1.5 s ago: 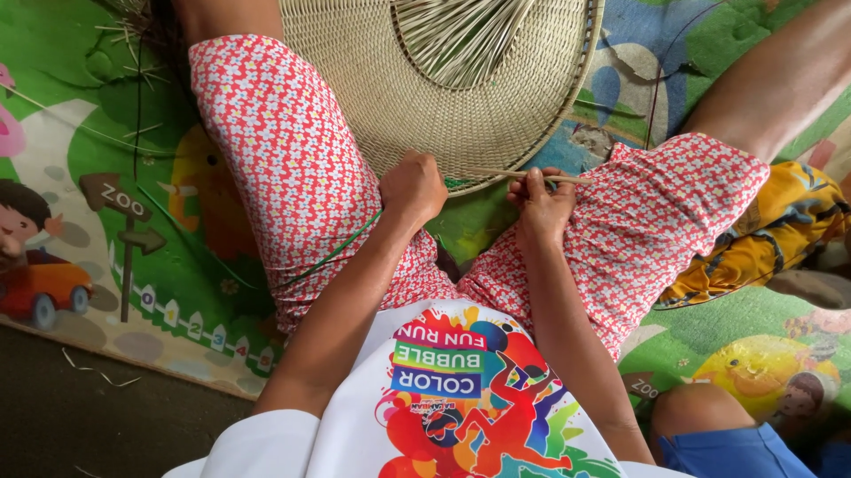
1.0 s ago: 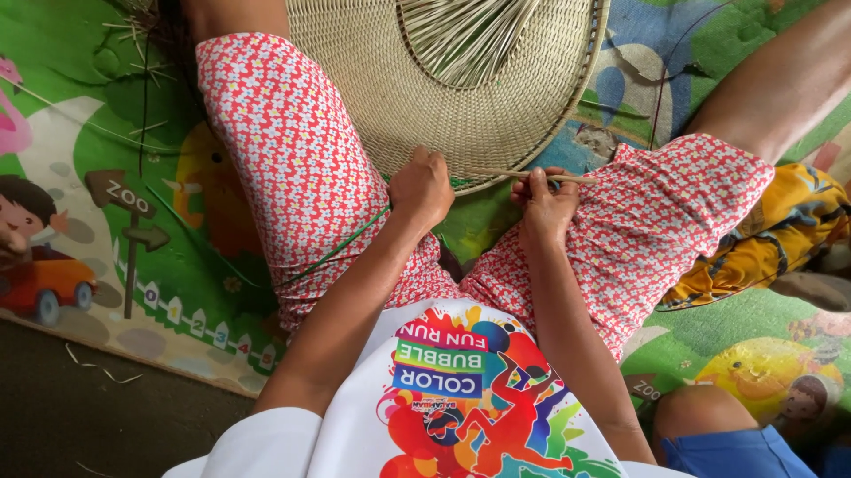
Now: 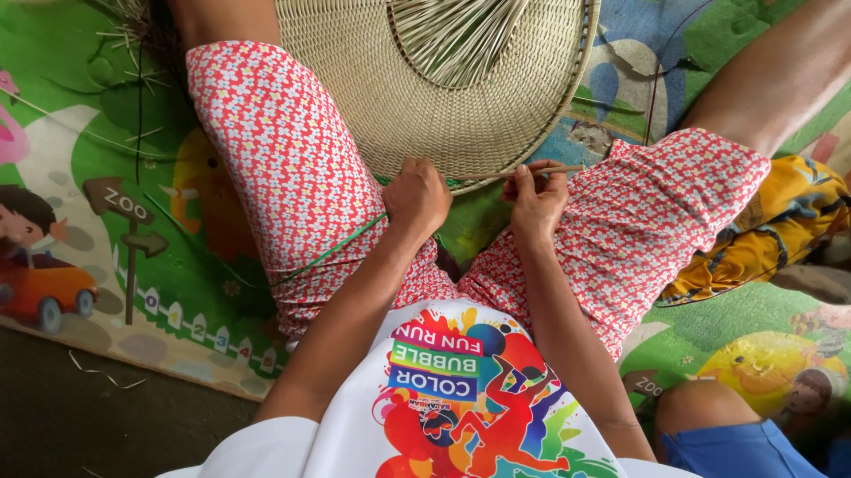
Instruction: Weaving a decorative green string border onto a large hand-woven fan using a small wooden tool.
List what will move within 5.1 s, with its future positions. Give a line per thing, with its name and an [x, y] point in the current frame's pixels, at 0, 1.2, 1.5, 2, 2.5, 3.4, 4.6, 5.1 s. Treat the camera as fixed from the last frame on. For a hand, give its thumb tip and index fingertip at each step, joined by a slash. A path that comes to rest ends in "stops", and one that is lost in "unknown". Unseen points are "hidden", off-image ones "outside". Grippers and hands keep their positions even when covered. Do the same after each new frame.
small wooden weaving tool: [527, 171] [528, 170] [527, 171] [529, 170] [529, 171] [468, 163] [476, 175] hidden
right hand: [525, 165]/[535, 164] [527, 164]/[537, 164] [530, 164]/[539, 165] [540, 163]/[550, 163] [539, 164]/[549, 164] [462, 183]/[472, 183] [471, 183]/[482, 181] [464, 182]/[480, 182]

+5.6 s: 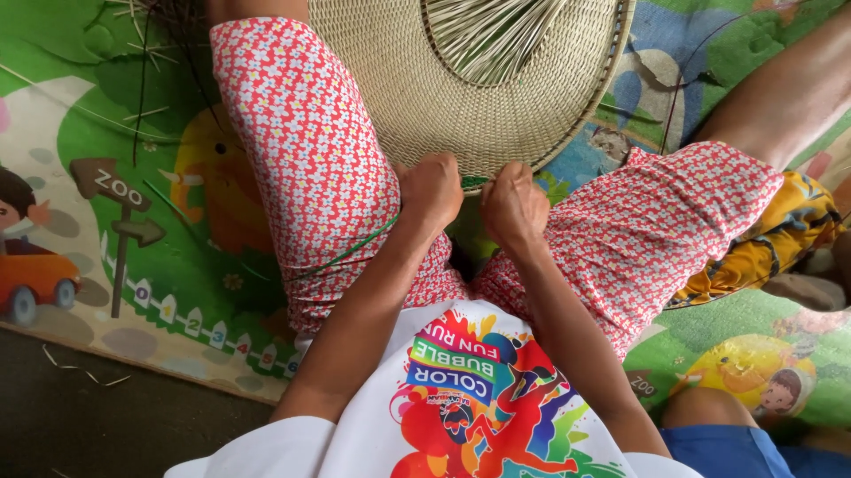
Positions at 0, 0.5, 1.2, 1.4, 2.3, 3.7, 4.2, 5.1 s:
small wooden weaving tool: hidden hidden hidden [615, 165] [552, 172] [544, 175] [551, 173] [557, 173]
green string: [375, 235] [375, 231] [348, 205] [336, 205] [342, 212] [363, 201] stops
left hand: [455, 175]/[447, 175] [445, 169]/[451, 174] [483, 173]/[485, 169] [460, 175]/[463, 170] [452, 174]/[450, 180] [458, 175]/[452, 179] [462, 174]/[455, 177] [473, 177]/[460, 170]
right hand: [494, 187]/[506, 185] [484, 182]/[495, 183] [615, 132]/[591, 146] [634, 149]/[591, 148] [552, 162]/[560, 164] [548, 166]/[556, 165] [552, 164]/[560, 165] [564, 163]/[570, 163]

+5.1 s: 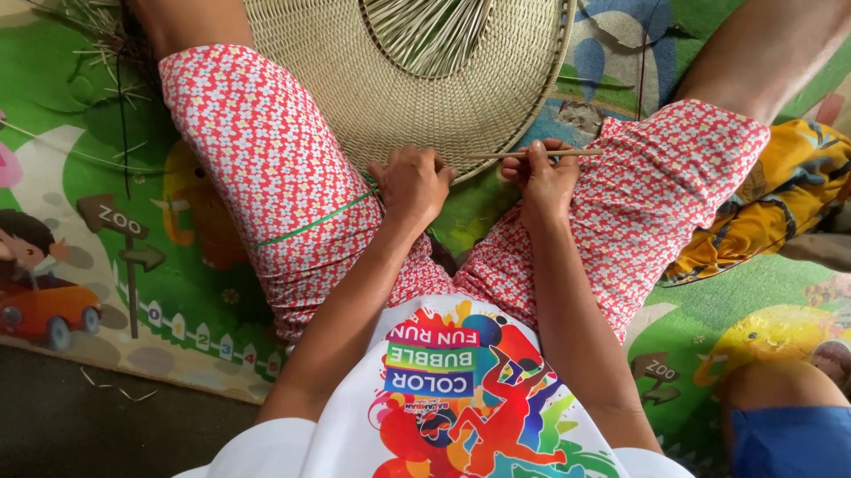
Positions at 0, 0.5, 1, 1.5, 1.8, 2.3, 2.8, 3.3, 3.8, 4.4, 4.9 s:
small wooden weaving tool: [537, 154] [540, 153] [544, 138] [457, 142] [507, 138] [573, 120] [549, 139] [544, 143] [534, 148] stops
green string: [346, 207] [342, 207] [344, 203] [350, 204] [352, 197] [341, 197] [323, 202] [343, 195] [343, 194] [348, 191] [349, 191]
left hand: [449, 171]/[435, 166] [432, 171]/[418, 171] [442, 173]/[426, 172] [442, 177]/[428, 172] [445, 182]/[433, 171] [458, 166]/[460, 155] [426, 127]/[435, 112] [462, 161]/[465, 156] [446, 168]/[440, 170] stops
right hand: [542, 143]/[549, 142] [544, 142]/[552, 141] [526, 147]/[518, 149] [456, 174]/[467, 175] [505, 163]/[517, 166] [571, 118]/[547, 131] [540, 126]/[548, 127] [536, 129]/[541, 131] stops

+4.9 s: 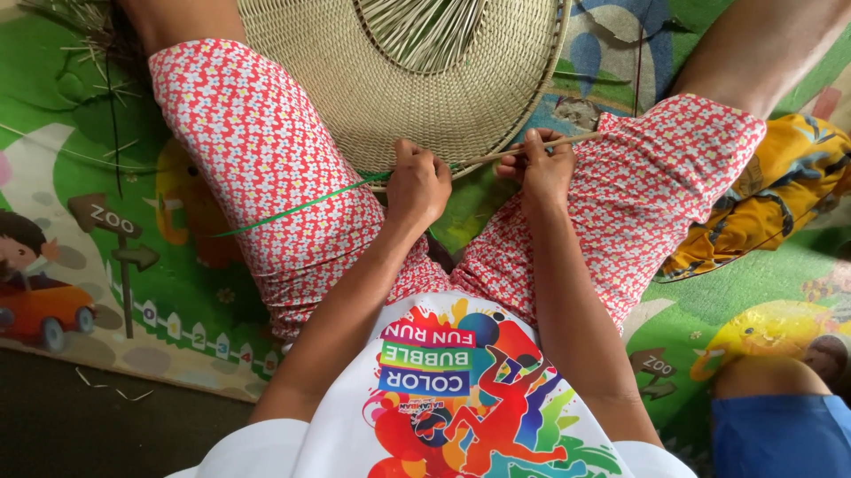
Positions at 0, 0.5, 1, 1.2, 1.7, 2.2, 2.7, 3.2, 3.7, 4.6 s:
small wooden weaving tool: [532, 149] [530, 148] [530, 147] [543, 145] [489, 140] [517, 126] [546, 110] [524, 126] [536, 126] hidden
green string: [346, 189] [353, 184] [352, 181] [341, 184] [314, 190] [421, 171] [342, 196] [341, 192] [344, 189] hidden
left hand: [440, 163]/[433, 172] [442, 164]/[434, 167] [442, 163]/[434, 168] [452, 165]/[440, 167] [454, 164]/[440, 164] [435, 217]/[428, 176] stops
right hand: [537, 130]/[539, 131] [535, 129]/[539, 130] [542, 128]/[543, 130] [552, 125]/[546, 130] [464, 166]/[474, 161] [693, 130]/[695, 136] [521, 146]/[527, 150] [498, 152]/[502, 156] [499, 146]/[505, 150] unknown

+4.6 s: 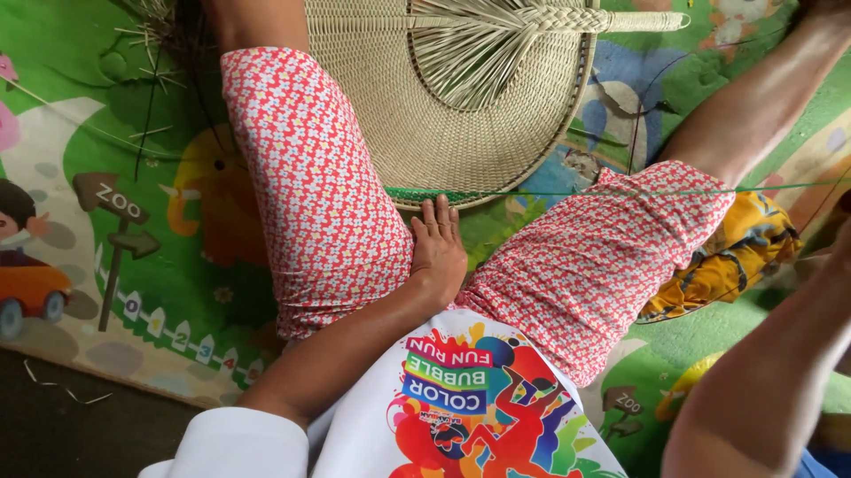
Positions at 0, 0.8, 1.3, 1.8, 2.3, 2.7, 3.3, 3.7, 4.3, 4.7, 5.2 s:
small wooden weaving tool: hidden [535, 212] [531, 203] [532, 199] [526, 194] stops
green string: hidden [507, 195] [485, 199] [655, 138] stops

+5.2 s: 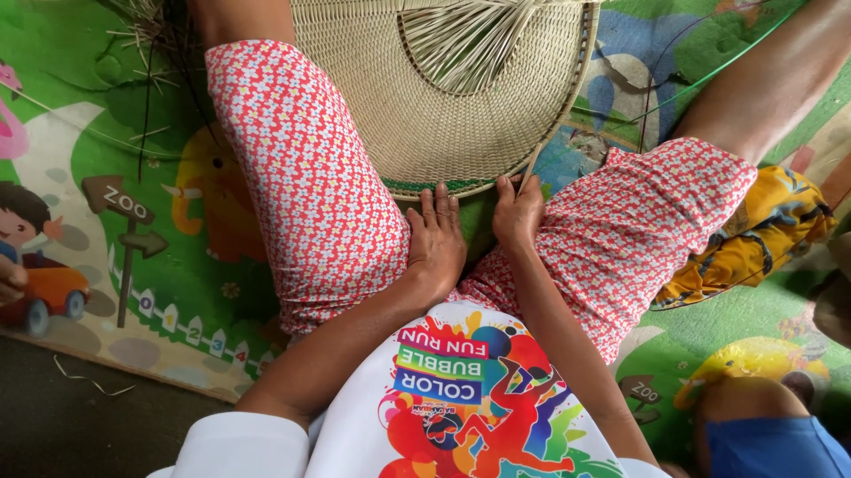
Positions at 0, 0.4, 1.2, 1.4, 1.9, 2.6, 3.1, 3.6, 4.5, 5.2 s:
small wooden weaving tool: [528, 173] [528, 173] [566, 171] [552, 165] [531, 156] [547, 145] [561, 136] [536, 132] [733, 136] hidden
green string: [649, 112] [649, 112] [514, 175] [527, 169] [517, 171] [482, 137] [526, 163] [498, 133] hidden [316, 84]
left hand: [450, 230]/[452, 200] [449, 230]/[453, 200] [478, 188]/[469, 186] [479, 183]/[472, 184] [474, 177]/[466, 176] [468, 176]/[463, 182] [473, 176]/[468, 180] [514, 153]/[506, 154] unknown
right hand: [503, 180]/[511, 184] [503, 179]/[511, 183] [523, 180]/[529, 192] [534, 179]/[533, 172] [522, 181]/[527, 180] [473, 141]/[480, 142] [541, 177]/[545, 178] [517, 149]/[512, 151] [710, 135]/[693, 146] [543, 177]/[551, 166]

